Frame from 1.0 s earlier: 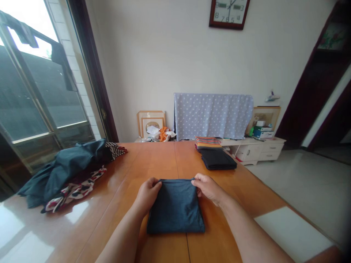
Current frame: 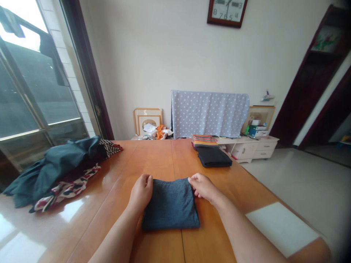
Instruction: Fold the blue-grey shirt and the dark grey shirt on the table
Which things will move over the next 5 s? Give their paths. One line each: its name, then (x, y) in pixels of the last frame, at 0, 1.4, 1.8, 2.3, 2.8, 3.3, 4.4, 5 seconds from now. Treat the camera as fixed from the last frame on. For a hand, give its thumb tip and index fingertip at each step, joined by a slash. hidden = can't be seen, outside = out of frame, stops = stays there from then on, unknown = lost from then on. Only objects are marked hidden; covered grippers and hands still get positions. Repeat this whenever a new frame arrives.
left hand: (152, 176)/(152, 180) (171, 191)/(169, 181) (165, 182)/(168, 175) (171, 193)/(175, 185) (173, 193)/(173, 183) stops
right hand: (190, 178)/(191, 182) (190, 179)/(193, 183) (184, 180)/(177, 174) (174, 202)/(174, 186) (174, 203)/(174, 185) (173, 203)/(173, 186) (192, 194)/(196, 181) (174, 198)/(177, 184)

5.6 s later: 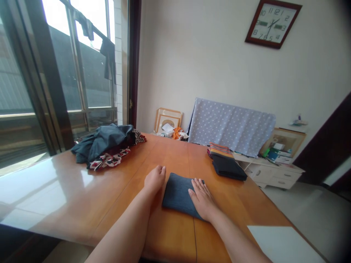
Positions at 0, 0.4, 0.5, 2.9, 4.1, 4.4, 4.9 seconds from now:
blue-grey shirt: (181, 195) (181, 196) (181, 196) (197, 188) (232, 158) (232, 162) (232, 161)
left hand: (166, 167)/(165, 173) (170, 179)/(171, 176) (168, 178)/(170, 174) (187, 175)/(185, 171) unknown

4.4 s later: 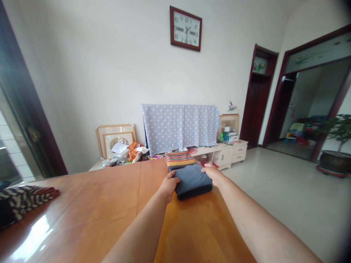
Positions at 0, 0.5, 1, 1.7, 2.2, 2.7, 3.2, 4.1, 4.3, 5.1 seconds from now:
left hand: (181, 179)/(176, 171) (179, 181)/(174, 169) (180, 168)/(178, 169) (175, 168)/(170, 166) (176, 173)/(172, 168) unknown
right hand: (201, 170)/(202, 164) (203, 172)/(205, 162) (199, 171)/(200, 164) (198, 165)/(198, 163) (199, 167)/(200, 163) (200, 169)/(200, 166) (198, 163)/(197, 162) (188, 172)/(189, 168) (189, 169)/(190, 166) (173, 215)/(176, 198)

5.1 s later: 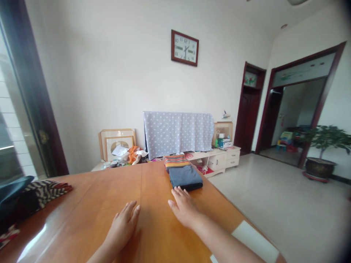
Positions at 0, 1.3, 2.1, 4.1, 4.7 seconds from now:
dark grey shirt: (12, 194) (12, 194) (12, 194) hidden (23, 242)
left hand: (138, 208)/(137, 204) outside outside unknown
right hand: (171, 200)/(173, 190) (160, 241)/(165, 222) (133, 233)/(135, 226) (127, 242)/(126, 247) (128, 240)/(126, 242)

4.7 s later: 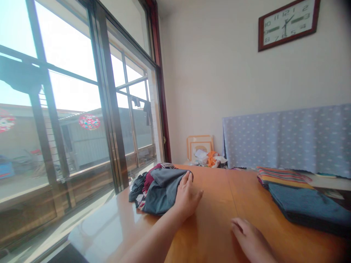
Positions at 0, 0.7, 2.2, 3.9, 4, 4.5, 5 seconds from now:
dark grey shirt: (166, 190) (212, 226) (201, 232) (215, 231) (216, 232) (212, 232) (212, 233)
left hand: (201, 193)/(193, 175) (193, 207)/(189, 204) (211, 209)/(215, 218) (169, 192)/(168, 190) (169, 193)/(167, 191) (180, 192)/(177, 189) (201, 214)/(202, 210)
right hand: (234, 225)/(230, 226) (243, 215)/(240, 212) (238, 224)/(234, 218) (311, 224)/(314, 222) (304, 221)/(308, 219) (263, 211)/(263, 208) (237, 252)/(231, 244)

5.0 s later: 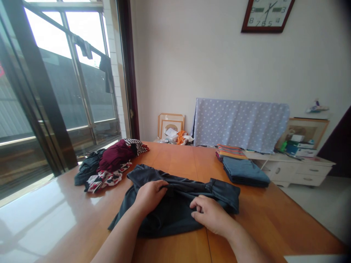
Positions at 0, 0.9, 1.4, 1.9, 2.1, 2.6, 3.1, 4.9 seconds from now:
dark grey shirt: (177, 205) (184, 198) (182, 200) (181, 200) (181, 199) (187, 200) (177, 220) (196, 222)
right hand: (196, 215)/(191, 210) (245, 178)/(246, 177) (217, 180)/(219, 176) (208, 196)/(206, 197) (210, 184)/(209, 186) (222, 179)/(219, 180) (210, 185)/(204, 187) (221, 179)/(205, 181)

